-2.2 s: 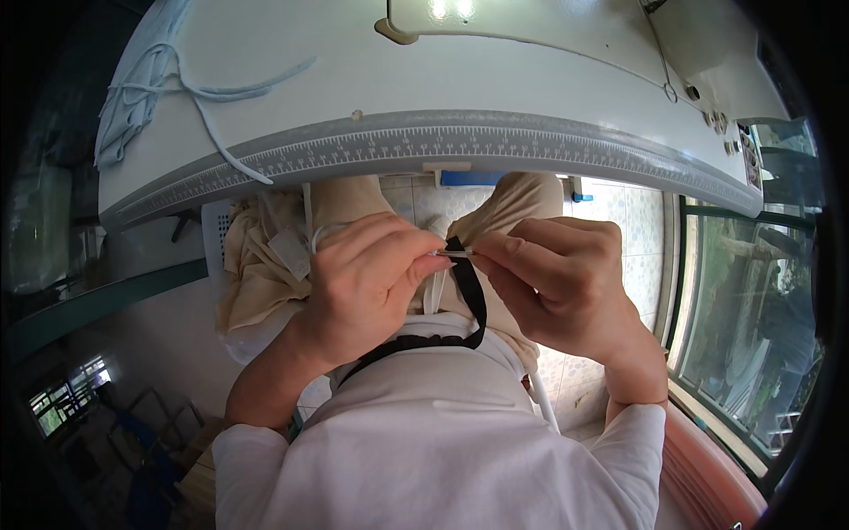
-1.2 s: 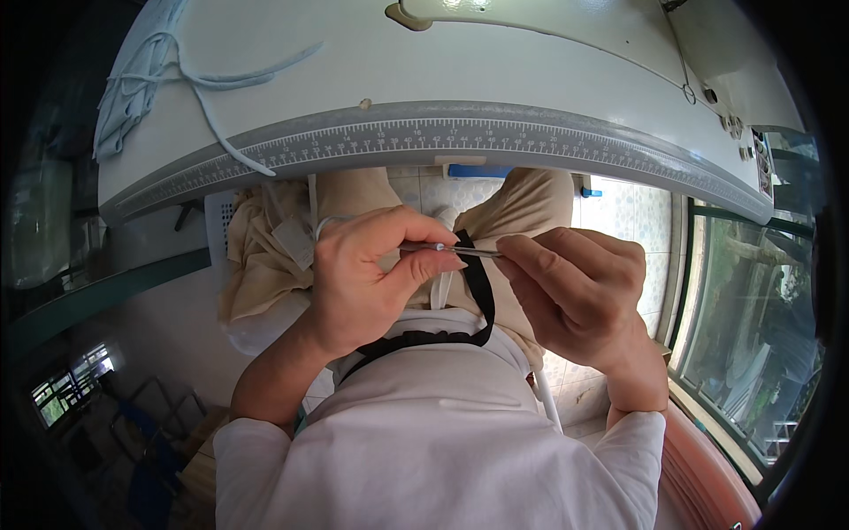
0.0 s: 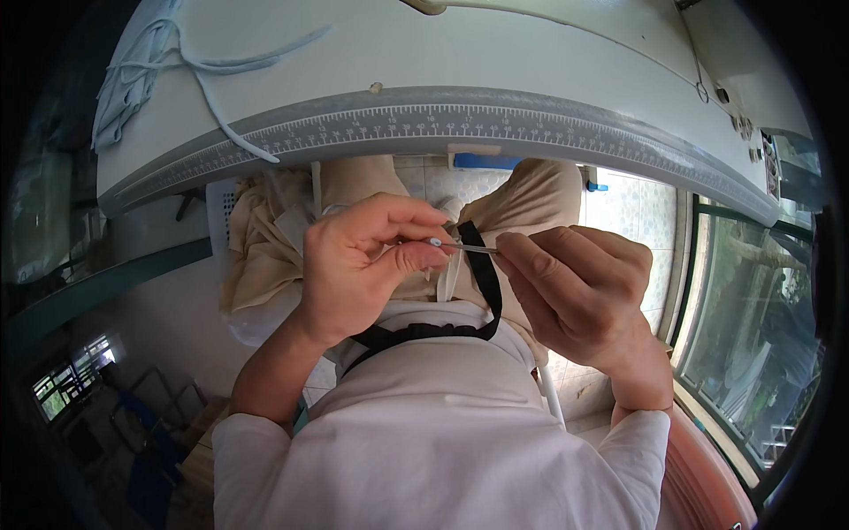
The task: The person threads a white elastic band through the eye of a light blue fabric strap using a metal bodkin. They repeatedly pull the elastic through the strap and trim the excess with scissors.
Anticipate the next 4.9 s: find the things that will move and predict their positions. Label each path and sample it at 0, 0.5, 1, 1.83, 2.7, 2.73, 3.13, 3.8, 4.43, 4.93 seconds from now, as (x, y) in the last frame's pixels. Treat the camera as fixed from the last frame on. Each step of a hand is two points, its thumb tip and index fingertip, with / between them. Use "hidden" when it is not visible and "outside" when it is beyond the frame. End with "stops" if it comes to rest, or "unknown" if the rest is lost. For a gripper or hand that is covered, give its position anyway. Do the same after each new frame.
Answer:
metal tweezers: (484, 250) (475, 247) (491, 244) (473, 255) (477, 250) (476, 250) (473, 249) (467, 249) (530, 242) (528, 217)
light blue fabric strap: (432, 242) (437, 240) (336, 210) (340, 208) (338, 202) (338, 202) (337, 200) (336, 200) (390, 235) (454, 224)
left hand: (437, 246)/(438, 217) (439, 245)/(441, 225) (434, 248)/(437, 236) (446, 253)/(439, 245) (441, 248)/(438, 233) (441, 248)/(439, 233) (439, 246)/(440, 232) (435, 241)/(435, 230) (427, 242)/(420, 239) (446, 225)/(458, 216)
right hand: (516, 260)/(515, 241) (511, 263)/(506, 243) (520, 251)/(519, 235) (507, 273)/(495, 251) (504, 263)/(503, 245) (504, 263)/(503, 244) (493, 260)/(498, 248) (487, 262)/(489, 246) (529, 257)/(540, 244) (493, 233)/(483, 231)

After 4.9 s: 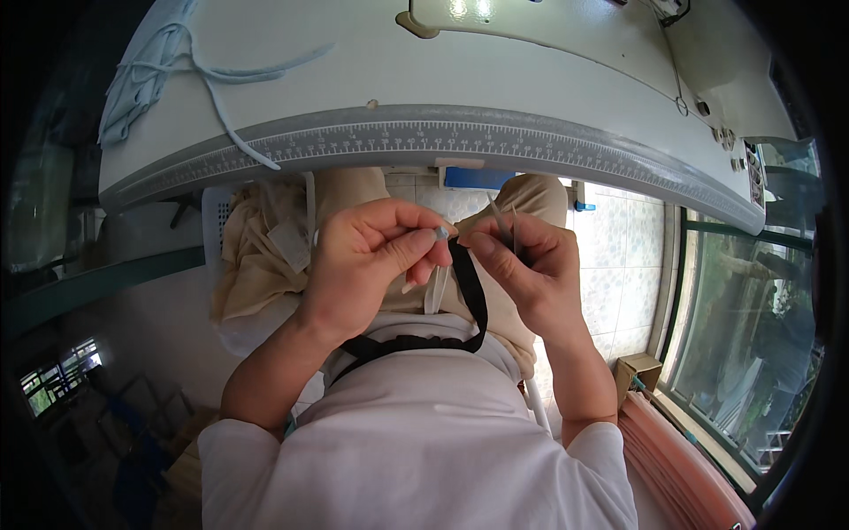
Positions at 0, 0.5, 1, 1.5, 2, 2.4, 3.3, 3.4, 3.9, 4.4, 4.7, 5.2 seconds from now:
metal tweezers: (509, 228) (494, 226) (497, 224) (503, 220) (500, 220) (512, 214) (513, 221) (515, 222) (500, 218) (480, 217) (495, 205) (505, 210)
light blue fabric strap: (439, 233) (445, 235) (450, 237) (448, 235) (314, 228) (318, 222) (312, 226) (312, 224) (431, 218) (439, 229) (446, 229) (443, 236)
left hand: (432, 234)/(443, 226) (435, 235)/(439, 232) (438, 237)/(440, 241) (442, 236)/(438, 241) (445, 250)/(444, 229) (439, 233)/(426, 236) (421, 216)/(426, 233) (411, 214)/(431, 232) (423, 216)/(432, 202) (435, 233)/(437, 237) (432, 237)/(436, 242) (432, 241)/(443, 248)
right hand: (476, 242)/(467, 241) (462, 240)/(457, 240) (465, 243)/(464, 249) (465, 239)/(464, 240) (464, 239)/(461, 241) (476, 235)/(463, 239) (475, 238)/(463, 241) (477, 238)/(465, 241) (462, 237)/(459, 224) (459, 232)/(457, 226) (462, 229)/(458, 226) (473, 234)/(473, 238)

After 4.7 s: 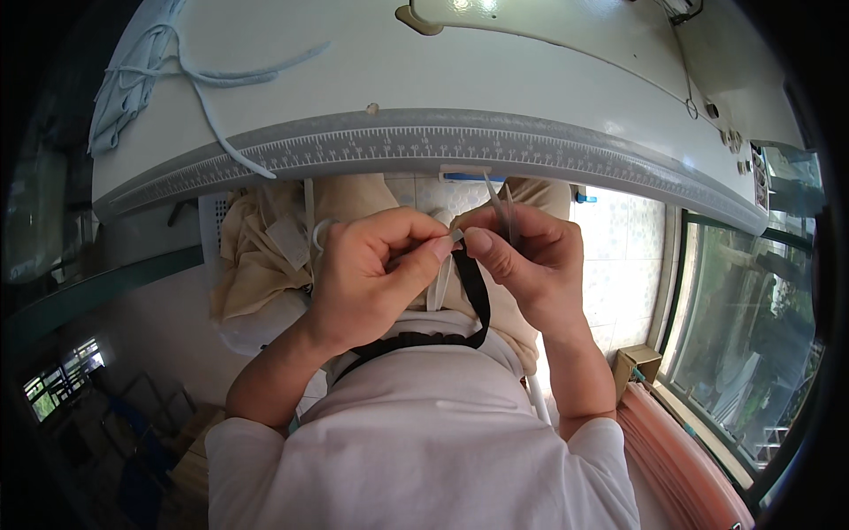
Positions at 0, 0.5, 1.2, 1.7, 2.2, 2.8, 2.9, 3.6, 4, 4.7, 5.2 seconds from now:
metal tweezers: (503, 212) (513, 217) (495, 221) (498, 260) (467, 264) (457, 263) (462, 268) (609, 157) (580, 33) (589, 39) (361, 84)
light blue fabric strap: (452, 236) (450, 245) (417, 250) (408, 241) (430, 253) (330, 224) (324, 220) (288, 253) (268, 129) outside outside
light blue fabric strap: (208, 117) (208, 117) (208, 117) (208, 117) (208, 117) (208, 117) (208, 117) (208, 117) (208, 117) (253, 161) (242, 82)
left hand: (438, 244)/(442, 249) (438, 250)/(450, 256) (449, 256)/(447, 267) (433, 250)/(437, 242) (434, 259)/(436, 243) (441, 266)/(440, 256) (443, 271)/(441, 261) (222, 217)/(219, 231) unknown
right hand: (469, 237)/(464, 233) (480, 242)/(480, 244) (469, 247)/(469, 254) (503, 271)/(506, 258) (482, 275)/(489, 267) (471, 272)/(481, 270) (477, 276)/(492, 276) (614, 169)/(615, 160) (600, 50)/(600, 39) (605, 53)/(606, 46) (363, 102)/(366, 72)

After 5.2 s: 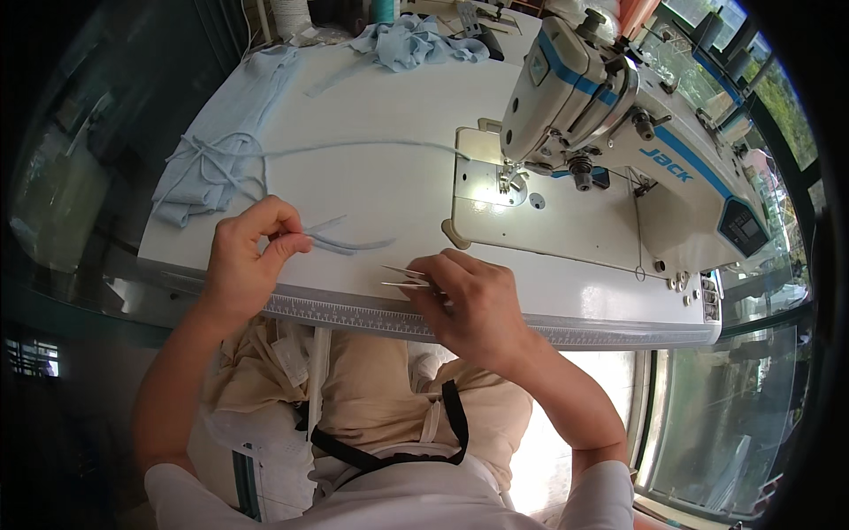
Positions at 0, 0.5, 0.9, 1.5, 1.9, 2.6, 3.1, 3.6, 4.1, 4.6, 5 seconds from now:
metal tweezers: (414, 280) (379, 141) (444, 143) (521, 302) (492, 297) (485, 351) (475, 350) (465, 350) (461, 352) (454, 356) (449, 357)
light blue fabric strap: (312, 231) (193, 98) (309, 76) (329, 221) (276, 278) (262, 274) (263, 277) stops
light blue fabric strap: (338, 246) (321, 173) (326, 183) stops
left hand: (300, 237)/(294, 238) (161, 49)/(183, 44) outside (178, 132)/(180, 137) (439, 301)/(457, 280) (427, 343)/(434, 338) (422, 348)/(429, 341) (423, 348)/(429, 344) (421, 350)/(427, 349) (423, 352)/(427, 353) (422, 355)/(423, 358)
right hand: (413, 292)/(419, 273) (381, 151)/(388, 142) (374, 157)/(352, 176) (486, 305)/(479, 302) (452, 305)/(457, 312) (491, 361)/(492, 342) unknown

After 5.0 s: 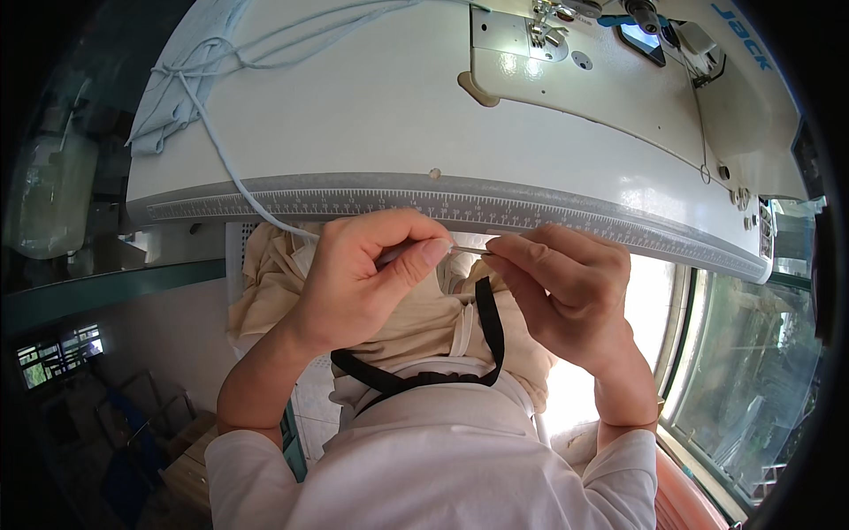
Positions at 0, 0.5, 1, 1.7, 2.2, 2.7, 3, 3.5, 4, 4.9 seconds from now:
metal tweezers: (476, 250) (463, 255) (458, 261) (473, 277) (464, 271) (464, 273) (462, 277) (460, 278) (446, 285) (450, 295)
light blue fabric strap: (239, 185) (236, 185) (228, 190) (225, 196) (226, 195) (225, 196) (227, 196) (226, 201) (227, 201) (233, 211)
left hand: (439, 248)/(442, 252) (444, 258)/(440, 252) (447, 262)/(441, 257) (438, 279)/(430, 265) (442, 280)/(434, 260) (441, 278)/(436, 259) (437, 278)/(437, 258) (428, 281)/(428, 260) (429, 280)/(432, 275) (423, 293)/(414, 288)
right hand: (499, 261)/(506, 250) (485, 264)/(489, 258) (496, 280)/(488, 260) (494, 285)/(497, 267) (489, 278)/(489, 261) (490, 280)/(488, 265) (496, 291)/(485, 270) (488, 288)/(482, 274) (488, 308)/(469, 277) (491, 306)/(474, 284)

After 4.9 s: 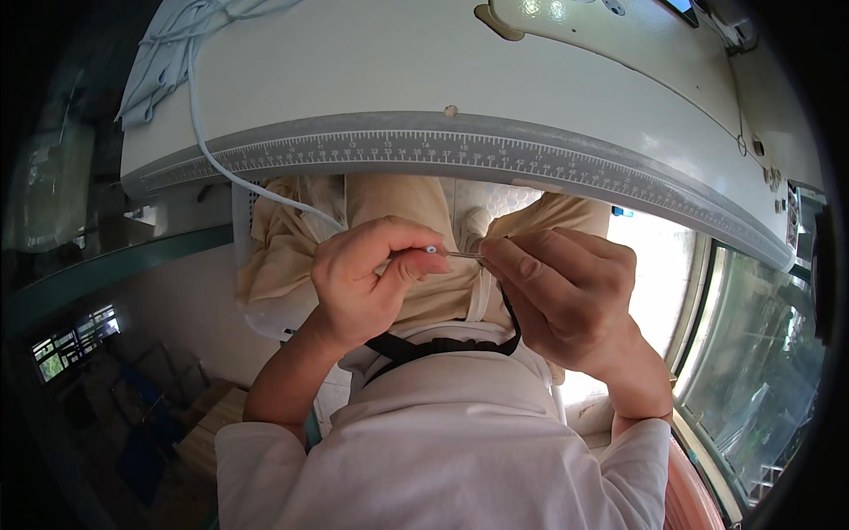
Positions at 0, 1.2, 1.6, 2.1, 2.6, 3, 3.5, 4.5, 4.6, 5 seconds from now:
metal tweezers: (470, 256) (498, 256) (478, 260) (483, 260) (478, 257) (472, 256) (479, 260) (469, 269) stops
light blue fabric strap: (219, 168) (442, 256) (450, 259) (450, 256) (455, 256) (451, 257) (451, 259) (417, 271) stops
left hand: (438, 253)/(428, 247) (442, 235)/(453, 261) (448, 239)/(460, 262) (448, 237)/(459, 256) (456, 237)/(464, 255) (456, 260)/(465, 268) (457, 267)/(462, 262) (458, 274)/(452, 273) (456, 272)/(448, 273) (453, 265)/(444, 271)
right hand: (516, 270)/(498, 243) (534, 260)/(529, 241) (525, 275)/(507, 253) (534, 288)/(513, 246) (527, 280)/(512, 249) (518, 278)/(502, 251) (524, 281)/(511, 253) (513, 288)/(493, 261) (517, 288)/(494, 261) (513, 270)/(506, 257)

